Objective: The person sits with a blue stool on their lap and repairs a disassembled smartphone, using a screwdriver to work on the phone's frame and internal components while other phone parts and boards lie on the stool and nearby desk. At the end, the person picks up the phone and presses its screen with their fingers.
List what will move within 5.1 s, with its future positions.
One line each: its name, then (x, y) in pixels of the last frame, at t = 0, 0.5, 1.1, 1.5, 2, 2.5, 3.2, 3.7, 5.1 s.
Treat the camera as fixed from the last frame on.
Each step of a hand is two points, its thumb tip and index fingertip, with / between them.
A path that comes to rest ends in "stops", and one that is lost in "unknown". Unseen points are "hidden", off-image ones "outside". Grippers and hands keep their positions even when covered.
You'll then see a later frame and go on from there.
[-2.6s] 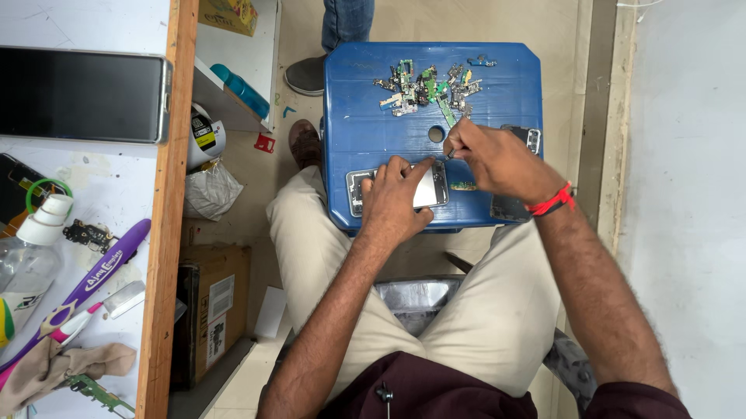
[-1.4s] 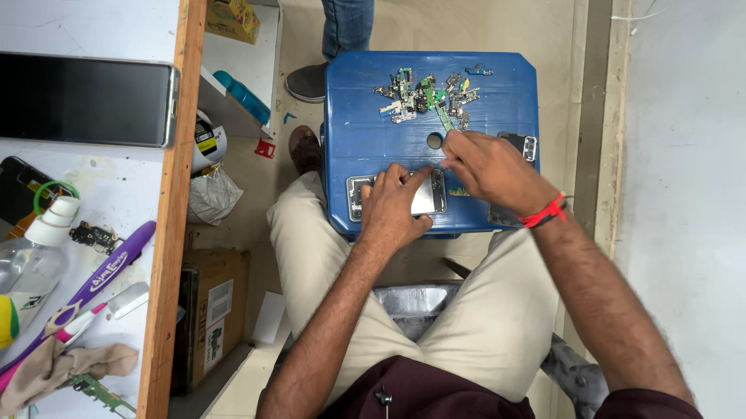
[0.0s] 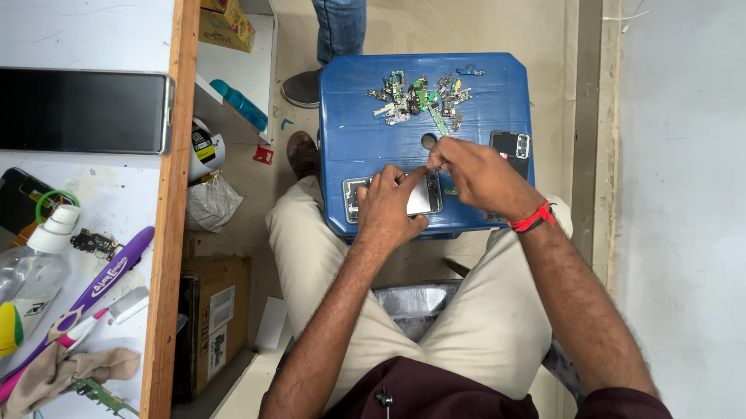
small precision screwdriver with red cap: (432, 168) (449, 160) (454, 161) (392, 166) (361, 168) (361, 171) (332, 185) (334, 183) (341, 174)
left hand: (421, 224)/(421, 170) (421, 224)/(423, 168) (421, 223)/(423, 160) (360, 233)/(338, 172) (365, 234)/(352, 179) stops
right hand: (447, 167)/(436, 158) (449, 167)/(445, 154) (453, 161)/(457, 149) (379, 172)/(385, 153) (354, 172)/(354, 155) (351, 176)/(354, 161) (349, 189)/(338, 180) (339, 190)/(337, 177) (343, 177)/(344, 166)

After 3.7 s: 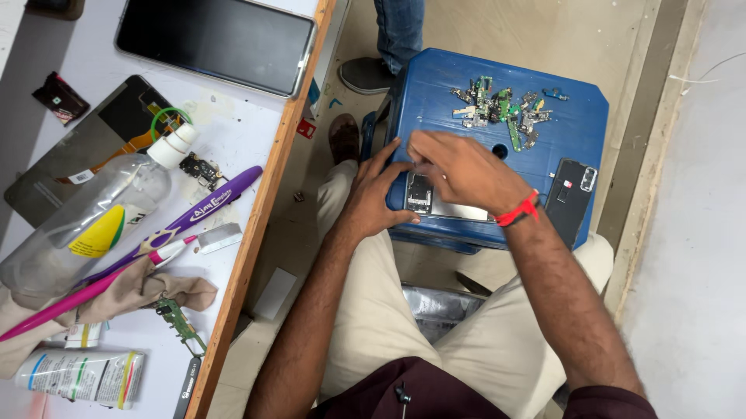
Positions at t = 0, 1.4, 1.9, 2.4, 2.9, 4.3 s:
small precision screwdriver with red cap: (417, 163) (424, 156) (431, 162) (442, 166) (442, 167) (454, 167)
right hand: (420, 172)/(423, 158) (424, 160)/(430, 149) (434, 161)/(438, 158) (440, 164)/(445, 164) (441, 165)/(447, 167) (454, 166)/(471, 164)

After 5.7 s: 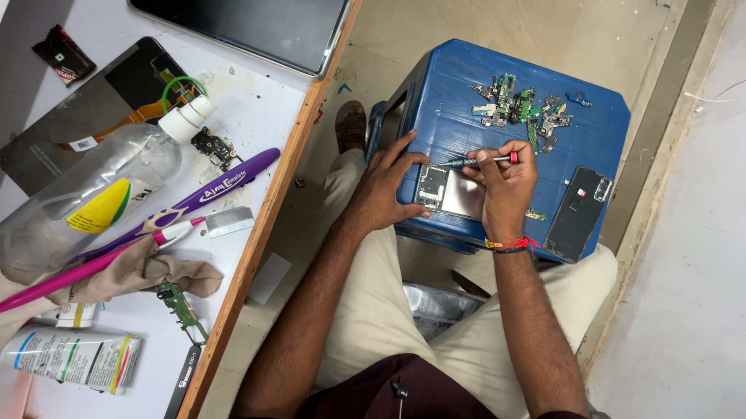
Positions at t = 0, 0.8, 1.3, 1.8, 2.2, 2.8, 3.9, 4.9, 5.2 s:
small precision screwdriver with red cap: (478, 159) (476, 160) (476, 159) (478, 160) (488, 168) (471, 167) (469, 164) (437, 159) hidden
right hand: (482, 151)/(500, 151) (481, 150)/(499, 151) (479, 151)/(497, 150) (483, 150)/(500, 149) (489, 160)/(513, 160) (465, 160)/(482, 158) (459, 157)/(476, 153) (420, 154)/(438, 152) (434, 181)/(439, 166)

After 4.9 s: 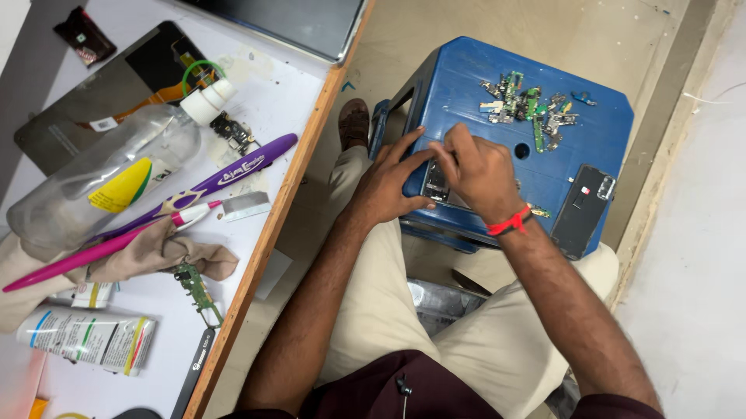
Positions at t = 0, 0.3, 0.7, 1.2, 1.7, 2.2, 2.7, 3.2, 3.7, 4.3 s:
small precision screwdriver with red cap: (446, 152) hidden hidden hidden (445, 155) (445, 154) (445, 153) (445, 152) (467, 156) (491, 160)
left hand: (431, 212)/(435, 150) (432, 212)/(434, 151) (432, 212)/(434, 150) (430, 211)/(434, 150) (430, 212)/(434, 152) (429, 210)/(434, 152) (429, 212)/(433, 148) (430, 207)/(433, 142) (419, 170)/(427, 159) (446, 198)/(452, 161)
right hand: (429, 148)/(448, 145) (443, 174)/(449, 159) (459, 168)/(457, 158) (451, 168)/(453, 157) (445, 164)/(455, 152) (445, 162)/(444, 150) (447, 170)/(451, 155) (444, 160)/(448, 147) (469, 176)/(459, 168) (488, 160)/(495, 151)

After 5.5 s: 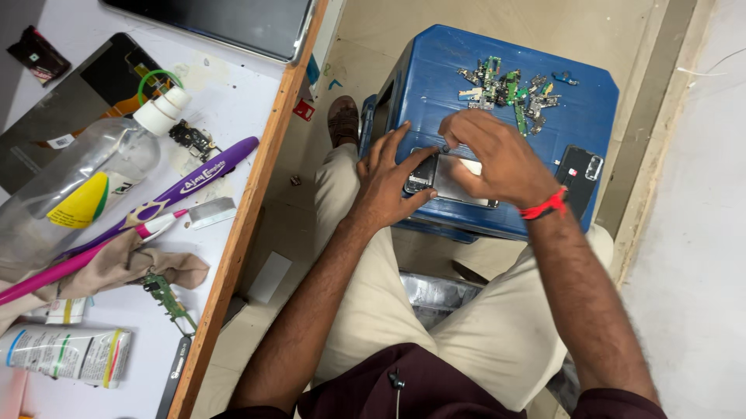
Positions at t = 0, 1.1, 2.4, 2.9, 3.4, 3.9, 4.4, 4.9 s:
small precision screwdriver with red cap: (446, 148) (453, 141) (458, 142) (454, 150) (499, 168) (442, 162) (431, 161) hidden
left hand: (432, 197)/(432, 153) (435, 198)/(436, 151) (434, 200)/(433, 153) (427, 168)/(433, 153) (411, 160)/(428, 147) (384, 179)/(413, 169) (388, 177)/(413, 168) (403, 177)/(413, 168)
right hand: (452, 156)/(458, 146) (444, 139)/(461, 130) (448, 140)/(469, 130) (464, 154)/(463, 143) (487, 169)/(508, 162) (432, 168)/(444, 151) (423, 165)/(433, 150) (428, 172)/(426, 166)

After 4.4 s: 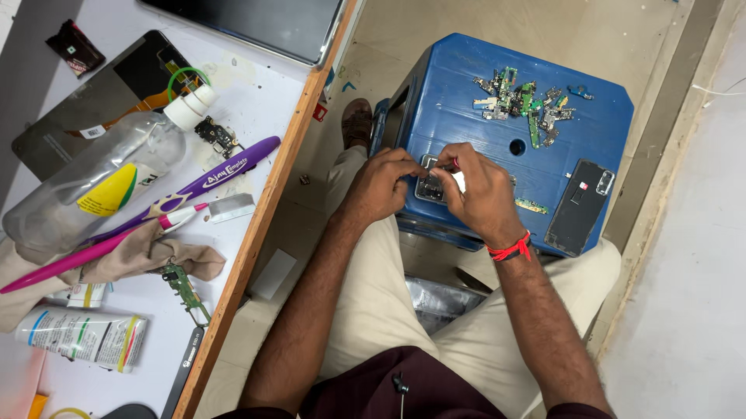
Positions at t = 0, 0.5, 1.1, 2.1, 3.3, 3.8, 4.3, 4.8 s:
small precision screwdriver with red cap: (442, 168) hidden hidden hidden (436, 178) (470, 182) (467, 189) (448, 192)
left hand: (398, 181)/(423, 173) (412, 182)/(423, 173) (422, 208)/(425, 176) stops
right hand: (434, 171)/(445, 157) (438, 178)/(437, 172) (437, 181)/(443, 176) (427, 177)/(438, 166) (443, 180)/(443, 169) (464, 186)/(471, 173) (459, 195)/(468, 181) (444, 194)/(460, 193)

